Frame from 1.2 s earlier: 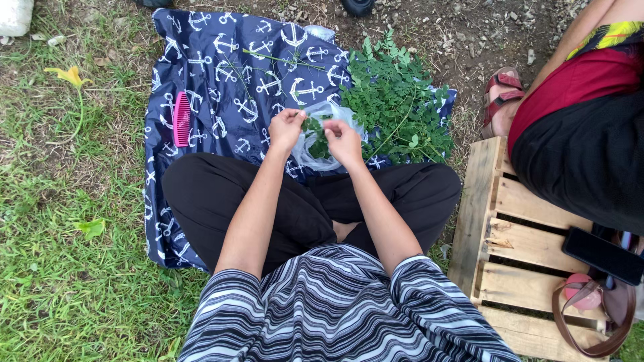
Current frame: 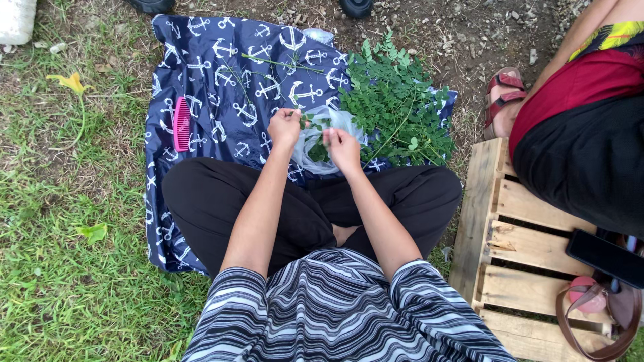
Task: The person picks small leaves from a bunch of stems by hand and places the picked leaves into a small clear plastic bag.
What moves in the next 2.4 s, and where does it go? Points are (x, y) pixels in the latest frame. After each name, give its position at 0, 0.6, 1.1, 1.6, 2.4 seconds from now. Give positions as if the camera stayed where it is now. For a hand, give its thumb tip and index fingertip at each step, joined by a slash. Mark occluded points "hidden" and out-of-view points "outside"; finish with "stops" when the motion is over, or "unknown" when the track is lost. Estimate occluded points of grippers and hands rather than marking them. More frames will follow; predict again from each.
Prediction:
small green leafy sprig: (308, 122) (316, 122) (317, 126) (324, 126) (321, 133)
left hand: (299, 111)/(299, 114) (311, 117)/(310, 118) (312, 117)/(312, 118) (319, 122)/(317, 119) (314, 139)/(315, 139)

